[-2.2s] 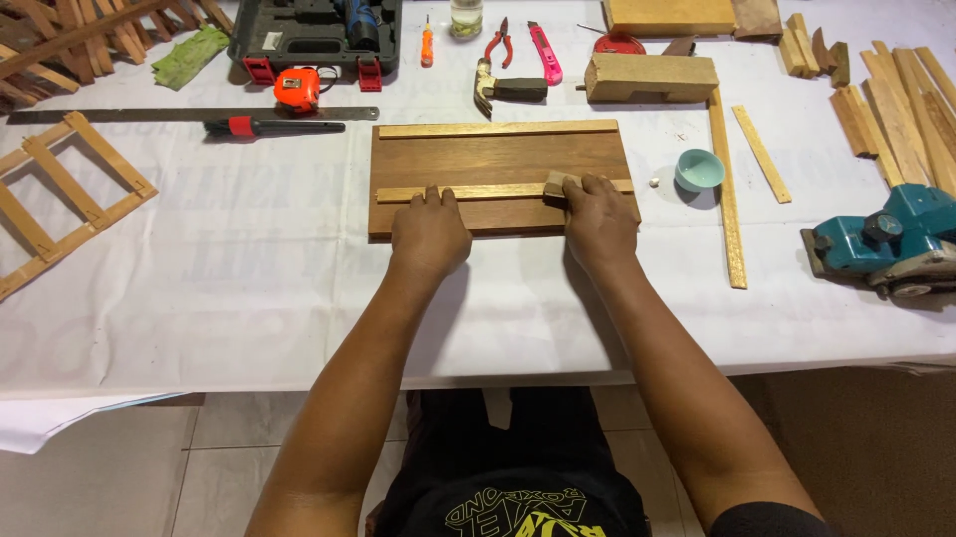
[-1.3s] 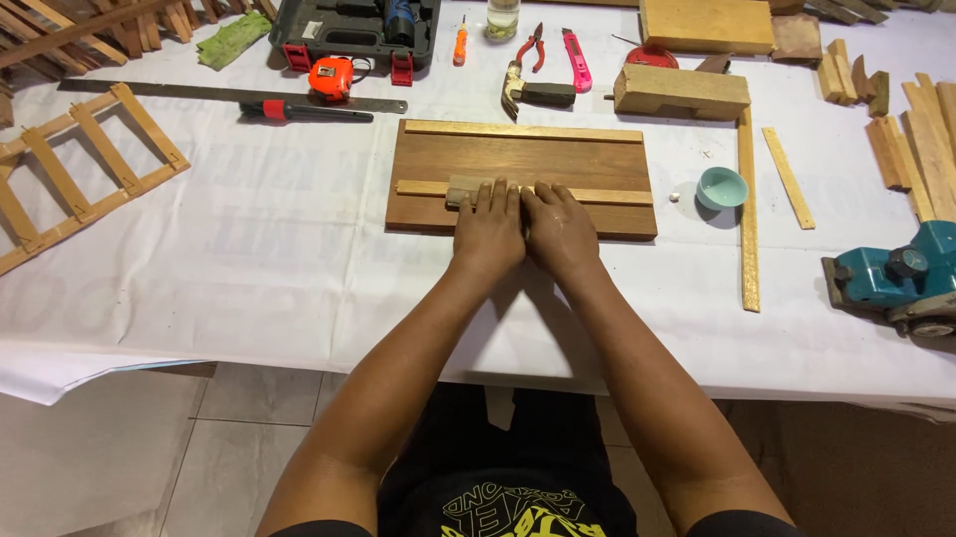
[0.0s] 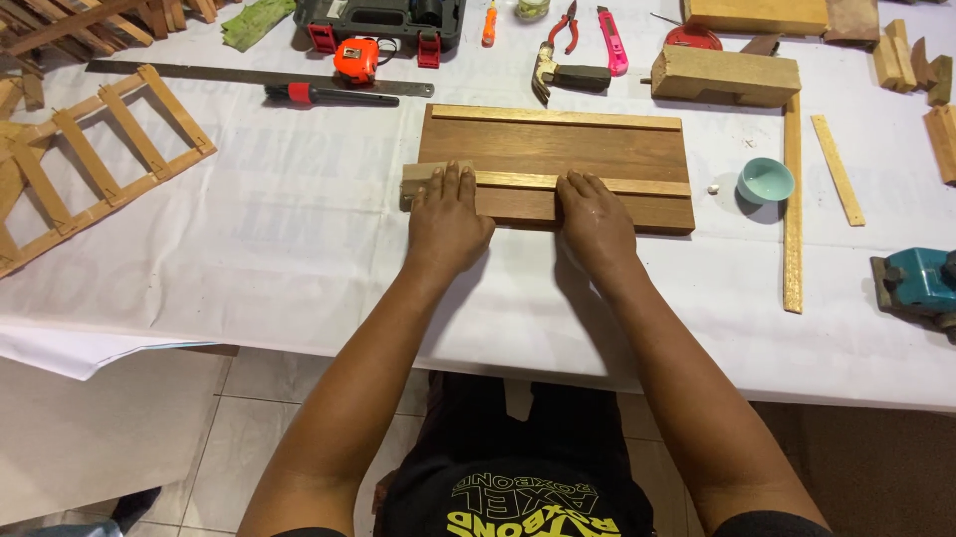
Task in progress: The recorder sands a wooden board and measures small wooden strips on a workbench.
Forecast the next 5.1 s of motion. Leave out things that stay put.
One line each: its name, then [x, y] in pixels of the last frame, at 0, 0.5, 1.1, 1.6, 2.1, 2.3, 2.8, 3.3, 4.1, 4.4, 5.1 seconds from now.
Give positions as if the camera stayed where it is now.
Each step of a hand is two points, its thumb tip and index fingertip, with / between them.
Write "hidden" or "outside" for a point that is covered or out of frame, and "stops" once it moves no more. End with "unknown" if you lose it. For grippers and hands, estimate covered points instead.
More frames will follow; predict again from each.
folded brown sandpaper: [433, 182] [501, 184] [447, 179] [526, 190] [529, 198] [530, 201] [497, 188] [341, 187] [264, 215] [277, 194] [277, 194]
thin light wooden strip: [550, 182] [550, 182] [550, 182] [556, 190] [557, 198] [557, 201] [556, 206] [556, 206] [556, 206] [556, 206] [541, 200]
left hand: [482, 213]/[464, 166] [558, 219]/[538, 173] [496, 203]/[479, 164] [541, 206]/[530, 171] [544, 214]/[531, 184] [545, 219]/[535, 186] [532, 196]/[505, 162] [328, 195]/[318, 166] [256, 219]/[228, 194] [303, 194]/[281, 165] [540, 209]/[537, 192]
right hand: [576, 202]/[562, 178] [568, 210]/[557, 182] [575, 199]/[569, 179] [580, 188]/[581, 180] [581, 199]/[583, 191] [578, 207]/[581, 191] [511, 201]/[511, 177] [377, 186]/[373, 169] [304, 199]/[291, 190] [320, 201]/[312, 185] [577, 209]/[580, 195]

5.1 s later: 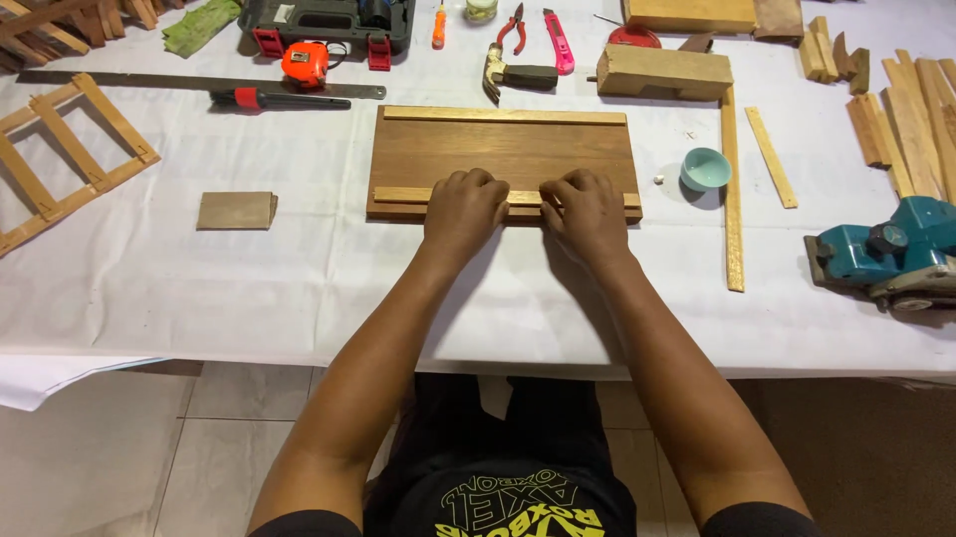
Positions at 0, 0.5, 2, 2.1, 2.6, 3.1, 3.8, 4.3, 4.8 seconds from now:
orange tape measure: [305, 63] [305, 63] [305, 63] [305, 63] [305, 63] [305, 63] [318, 66] [318, 63] [330, 53]
left hand: [508, 205]/[504, 189] [509, 204]/[504, 193] [478, 150]/[472, 124] [460, 123]/[454, 95] [340, 12]/outside [285, 7]/outside [309, 69]/[306, 47] [312, 67]/[309, 44] [332, 49]/[315, 29]
right hand: [544, 203]/[546, 190] [542, 201]/[545, 189] [487, 149]/[485, 126] [469, 119]/[466, 94] [350, 23]/outside [288, 6]/outside [309, 66]/[316, 29] [311, 70]/[319, 25] [327, 60]/[336, 7]

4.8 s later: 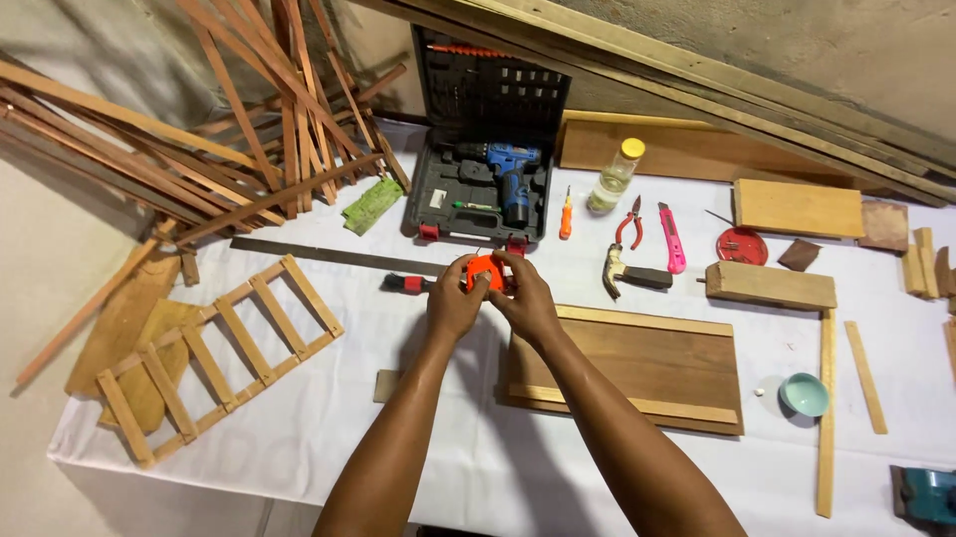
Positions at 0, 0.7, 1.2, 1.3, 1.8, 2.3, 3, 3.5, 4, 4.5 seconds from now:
orange tape measure: [482, 274] [591, 337] [621, 381] [633, 395] [659, 415] [675, 385] [686, 394] [663, 378] stops
left hand: [487, 276]/[472, 254] [591, 335]/[578, 317] [644, 390]/[624, 355] [662, 423]/[647, 374] [686, 450]/[661, 406] [696, 416]/[677, 380] [712, 424]/[695, 381] [699, 405]/[687, 383] [691, 398]/[674, 381] [691, 400]/[675, 385]
right hand: [487, 294]/[497, 253] [604, 358]/[612, 328] [646, 389]/[641, 366] [658, 400]/[650, 376] [690, 417]/[683, 400] [699, 393]/[691, 373] [707, 391]/[699, 375] [753, 388]/[744, 379] [744, 386]/[738, 381] [744, 388]/[740, 383]

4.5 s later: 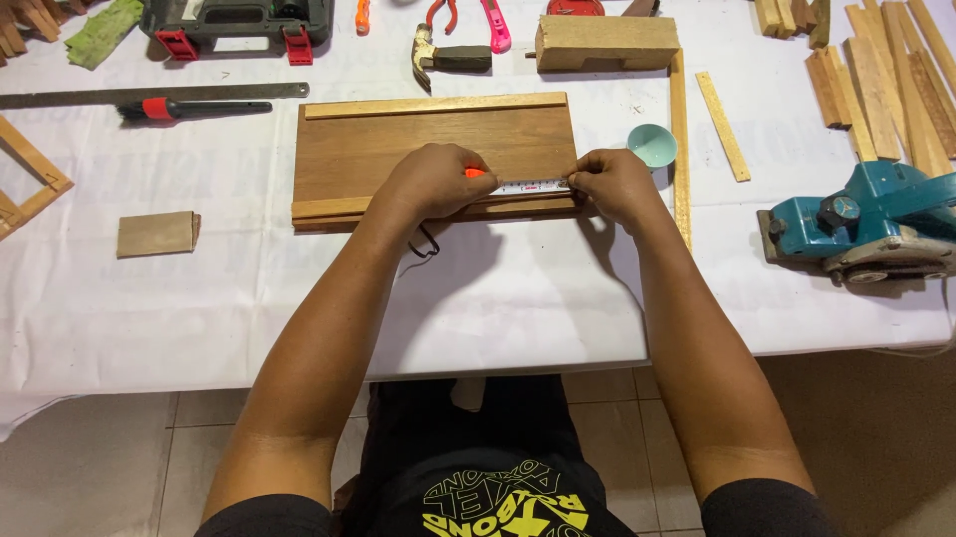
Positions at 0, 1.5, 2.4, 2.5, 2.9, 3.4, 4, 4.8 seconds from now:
orange tape measure: [474, 178] [375, 186] [275, 203] [273, 202] [268, 203] [260, 202] [244, 183] [331, 169]
left hand: [492, 184]/[484, 179] [406, 192]/[394, 188] [308, 204]/[308, 201] [306, 204]/[305, 201] [299, 204]/[301, 202] [294, 202]/[294, 200] [295, 193]/[287, 169] [373, 183]/[365, 136]
right hand: [573, 178]/[571, 177] [489, 187]/[492, 188] [403, 195]/[409, 196] [401, 194]/[408, 197] [400, 197]/[406, 196] [396, 196]/[402, 197] [296, 184]/[305, 176] [371, 166]/[374, 155]

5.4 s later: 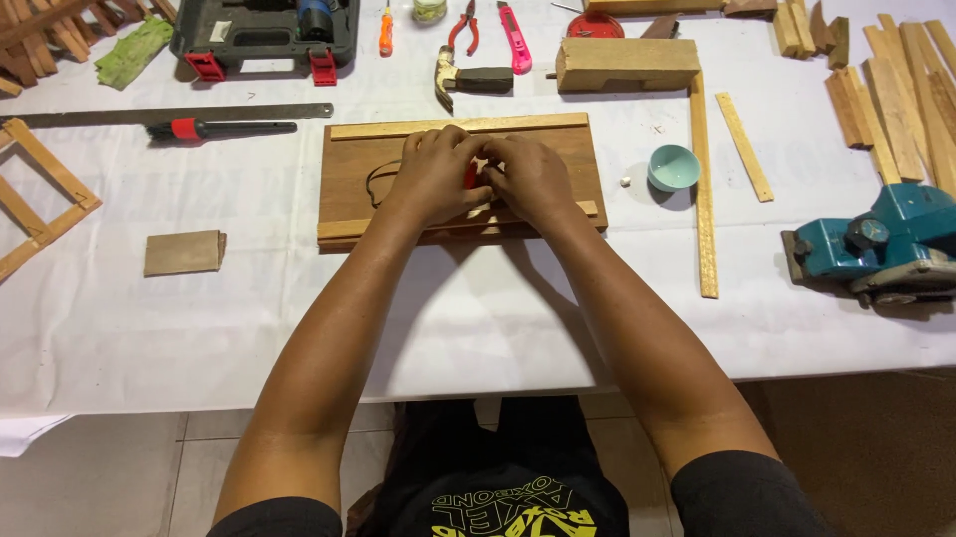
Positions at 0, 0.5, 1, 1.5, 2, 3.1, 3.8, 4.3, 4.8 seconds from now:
orange tape measure: [469, 175] [460, 173] [460, 173] [460, 173] [460, 173] [478, 174] [555, 192] [535, 195] [520, 196]
left hand: [490, 194]/[489, 144] [618, 185]/[611, 164] [613, 181]/[605, 169] [575, 212]/[573, 204] [580, 213]/[579, 203] [483, 196]/[488, 149] [581, 205]/[546, 193] [547, 207]/[534, 198] [535, 210]/[520, 201]
right hand: [487, 168]/[484, 153] [625, 176]/[623, 165] [622, 178]/[627, 171] [597, 195]/[603, 190] [600, 203]/[606, 194] [527, 190]/[533, 173] [579, 189]/[580, 192] [610, 193]/[607, 197] [614, 199]/[611, 201]

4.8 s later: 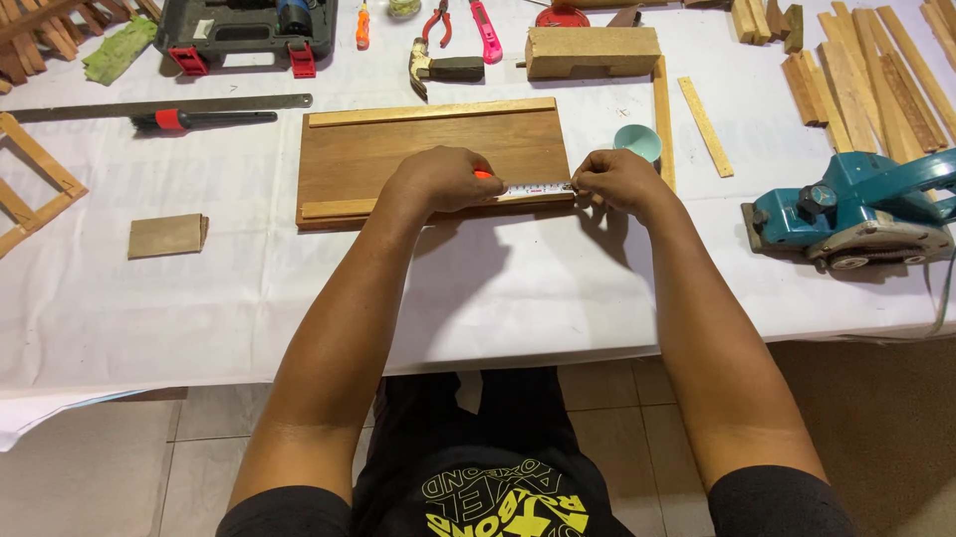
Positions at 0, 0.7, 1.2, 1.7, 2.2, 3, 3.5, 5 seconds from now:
orange tape measure: [481, 178] [484, 187] [480, 193] [486, 198] [480, 198] [486, 194] stops
small white chalk piece: hidden hidden [488, 171] [491, 170] [489, 167] [490, 162] hidden [531, 156]
left hand: [498, 192]/[486, 186] [500, 201]/[487, 189] [494, 203]/[496, 196] [489, 210]/[494, 209] [489, 209]/[496, 197] [491, 211]/[491, 202] [487, 218]/[495, 205] [489, 209]/[497, 193]
right hand: [578, 183]/[577, 186] [568, 189]/[570, 182] [572, 188]/[571, 184] [576, 186]/[578, 181] [575, 184]/[576, 184] [544, 169]/[539, 156] [494, 169]/[492, 159] [536, 158]/[539, 153]

